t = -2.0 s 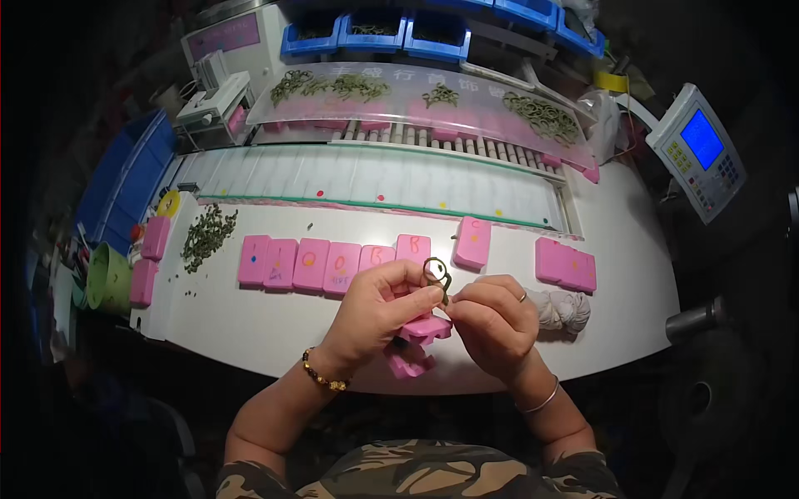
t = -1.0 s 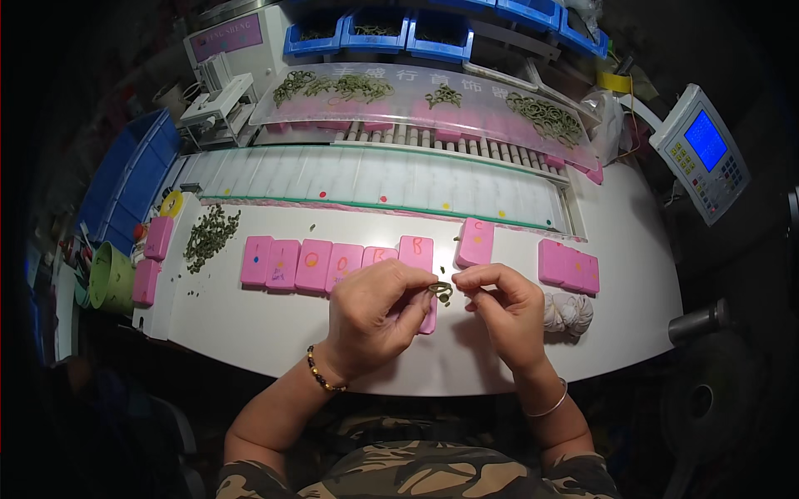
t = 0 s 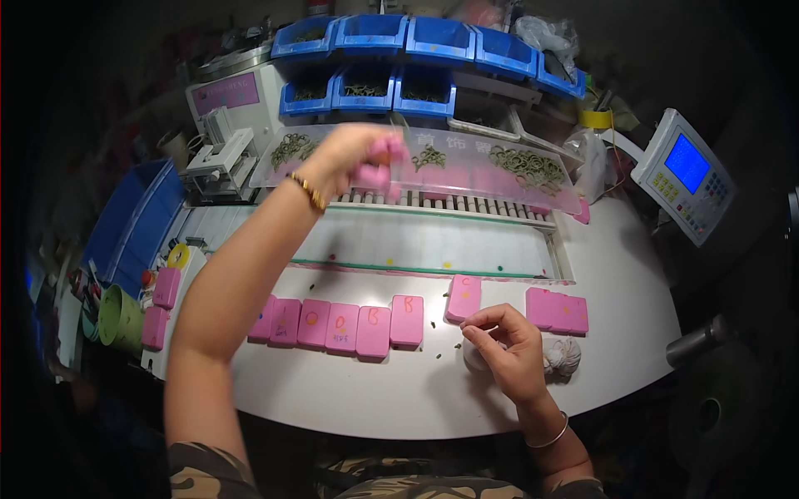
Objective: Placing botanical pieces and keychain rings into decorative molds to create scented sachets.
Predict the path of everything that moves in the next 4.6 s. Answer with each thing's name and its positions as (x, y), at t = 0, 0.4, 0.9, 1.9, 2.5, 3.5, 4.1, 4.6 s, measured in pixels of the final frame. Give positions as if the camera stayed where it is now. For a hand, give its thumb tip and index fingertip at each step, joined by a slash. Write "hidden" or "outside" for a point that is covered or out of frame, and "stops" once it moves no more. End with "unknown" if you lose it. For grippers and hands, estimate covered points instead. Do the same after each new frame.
pink rubber mold: (380, 166) (410, 252) (414, 353) (404, 337) (388, 357) (415, 358) (434, 371) (443, 365)
tied white cloth powder pouch: (537, 357) (518, 352) (529, 302) (452, 363) (456, 373) (529, 354) stops
left hand: (396, 137)/(397, 156) (406, 196)/(415, 217) (406, 293)/(431, 309) (408, 328)/(397, 308) (374, 323)/(374, 310) (403, 293)/(404, 293) (433, 354)/(436, 335) (445, 368)/(441, 339)
right hand: (468, 331)/(469, 327) (498, 366)/(501, 325) (541, 324)/(535, 276) (449, 377)/(418, 352) (458, 390)/(423, 364) (439, 402)/(429, 389) (458, 371)/(453, 363) (447, 372)/(462, 344)

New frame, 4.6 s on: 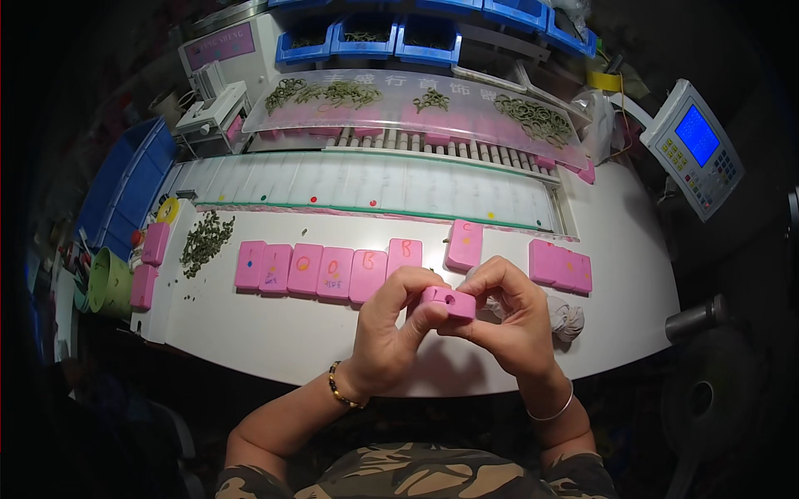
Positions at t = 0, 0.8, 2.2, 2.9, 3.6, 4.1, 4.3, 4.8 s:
pink rubber mold: (448, 304) (361, 196) (207, 166) stops
pink rubber mold: (464, 245) (464, 245) (452, 296) (446, 299) (424, 276) (427, 281) (440, 284) (425, 288)
green wax ring: hidden hidden hidden (450, 310) (424, 286) (427, 291) (438, 285) (437, 281)
left hand: (445, 317)/(440, 286) (371, 219)/(353, 198) (459, 344)/(476, 250) (451, 348)/(459, 265) (433, 312)/(419, 259) (439, 314)/(426, 261) (445, 309)/(434, 257) (442, 317)/(413, 276)
right hand: (446, 324)/(463, 293) (466, 253)/(476, 222) (443, 330)/(458, 276) (457, 338)/(453, 277) (682, 197)/(691, 185) (602, 195)/(610, 176) (475, 301)/(478, 249) (459, 278)/(448, 254)

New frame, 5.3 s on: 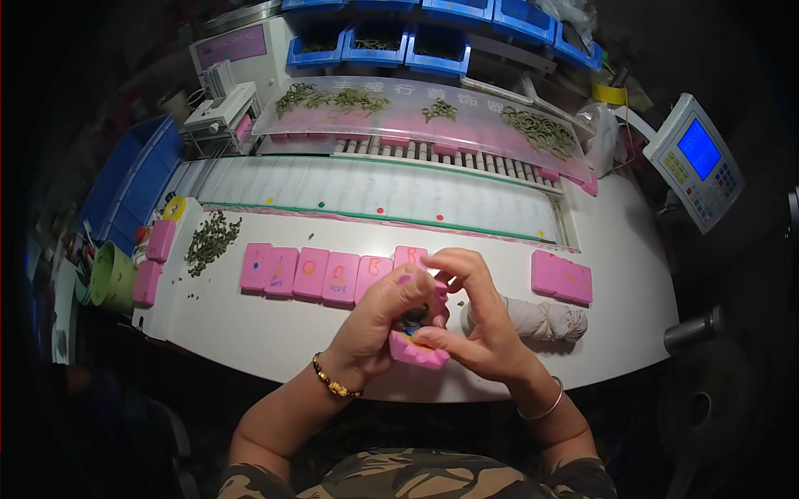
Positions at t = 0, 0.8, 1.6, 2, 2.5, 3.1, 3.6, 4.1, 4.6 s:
pink rubber mold: (419, 327) (403, 334) (409, 351) (404, 316) (405, 94) (443, 268) (415, 283) (424, 297) (420, 268)
tied white cloth powder pouch: (531, 319) (531, 319) (531, 319) (531, 319) (531, 319) (531, 319) (531, 319) (585, 254) (455, 314)
green wax ring: (417, 317) (405, 322) (423, 284) (424, 280) hidden hidden hidden hidden hidden
left hand: (427, 278)/(430, 286) (392, 269)/(399, 284) (423, 303)/(434, 299) (401, 285)/(418, 269) (424, 57)/(422, 80) (433, 237)/(456, 249) (404, 222)/(432, 259) (414, 242)/(444, 254) (393, 225)/(431, 230)
right hand: (420, 332)/(427, 266) (420, 323)/(429, 308) (435, 315)/(444, 310) (476, 266)/(476, 250) (471, 292)/(469, 266) (455, 294)/(445, 272) (467, 338)/(444, 324) (562, 260)/(607, 212) (452, 331)/(413, 297)

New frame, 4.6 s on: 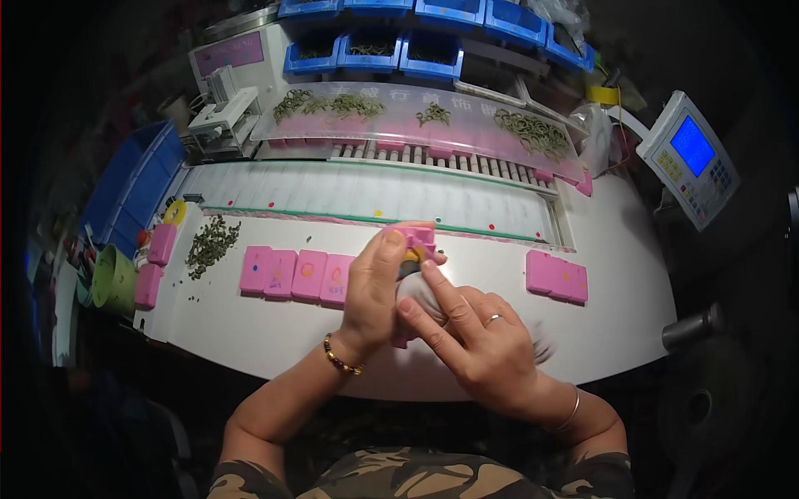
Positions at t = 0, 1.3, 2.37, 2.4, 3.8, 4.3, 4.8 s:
pink rubber mold: (413, 268) (447, 308) (306, 185) (309, 184) (313, 137) stops
tied white cloth powder pouch: (449, 314) (525, 308) stops
pink rubber mold with yellow mark: (538, 272) (538, 272) hidden hidden (529, 267) (467, 262) (467, 262)
pink rubber mold with yellow mark: (559, 278) (559, 278) (559, 278) (559, 278) (549, 274) (495, 263) (495, 263)
pink rubber mold with yellow mark: (578, 283) (578, 283) (578, 283) (578, 283) (570, 280) (518, 265) (518, 265)
left hand: (388, 228)/(425, 233) (460, 325)/(454, 294) (337, 202)/(320, 189) (331, 198)/(313, 185) (315, 210)/(312, 178) (345, 281)/(346, 259) (346, 324)/(353, 312)
right hand: (446, 331)/(407, 297) (457, 324)/(482, 306) (472, 277)/(481, 245) (480, 278)/(488, 247) (560, 300)/(568, 266) (584, 208)/(591, 187) (577, 195)/(579, 176)

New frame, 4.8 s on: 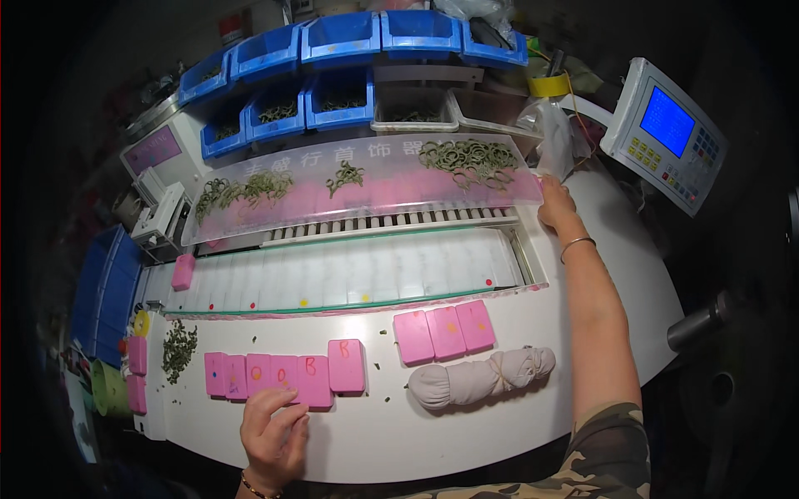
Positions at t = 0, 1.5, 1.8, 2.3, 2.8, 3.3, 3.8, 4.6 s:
pink rubber mold: hidden (345, 424) (337, 426) (329, 418) (308, 388) (315, 414) (333, 443) (310, 431)
pink rubber mold: hidden hidden hidden hidden (485, 319) (385, 423) (377, 430) (361, 446)
green wax ring: hidden hidden hidden hidden hidden hidden (342, 436) (315, 397)
left hand: (300, 419)/(301, 411) (349, 444)/(361, 378) (343, 440)/(354, 382) (344, 439)/(355, 378) (345, 412)/(318, 343) (359, 437)/(323, 359) (359, 467)/(352, 388) (293, 361)/(318, 384)
right hand: (545, 203)/(544, 181) (528, 270)/(528, 250) (542, 199)/(540, 176) (547, 200)/(545, 183) (496, 354)/(487, 285) (391, 448)/(372, 387) (361, 452)/(345, 406) (346, 469)/(332, 461)

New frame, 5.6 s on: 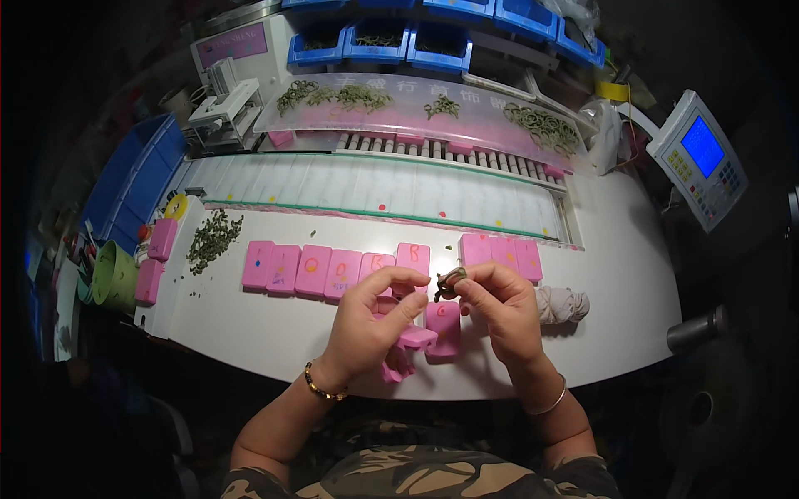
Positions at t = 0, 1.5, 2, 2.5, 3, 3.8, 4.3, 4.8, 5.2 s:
pink rubber mold: (404, 349) (407, 353) (404, 344) (400, 343) (409, 335) (372, 186) (435, 243) (451, 278) (425, 249)
green wax ring: (451, 282) (429, 308) (431, 301) (436, 294) (435, 304) hidden hidden hidden hidden
left hand: (422, 295)/(426, 284) (423, 307)/(433, 299) (418, 300)/(419, 291) (412, 301)/(418, 293) (421, 314)/(423, 303) (396, 172)/(390, 172) (459, 193)/(460, 197) (445, 240)/(465, 252) (402, 201)/(452, 231)
right hand: (461, 286)/(453, 279) (437, 315)/(434, 326) (434, 312)/(444, 320) (444, 301)/(450, 317) (446, 296)/(446, 324) (475, 290)/(470, 307) (468, 304)/(472, 307) (450, 310)/(442, 289) (434, 336)/(413, 317)

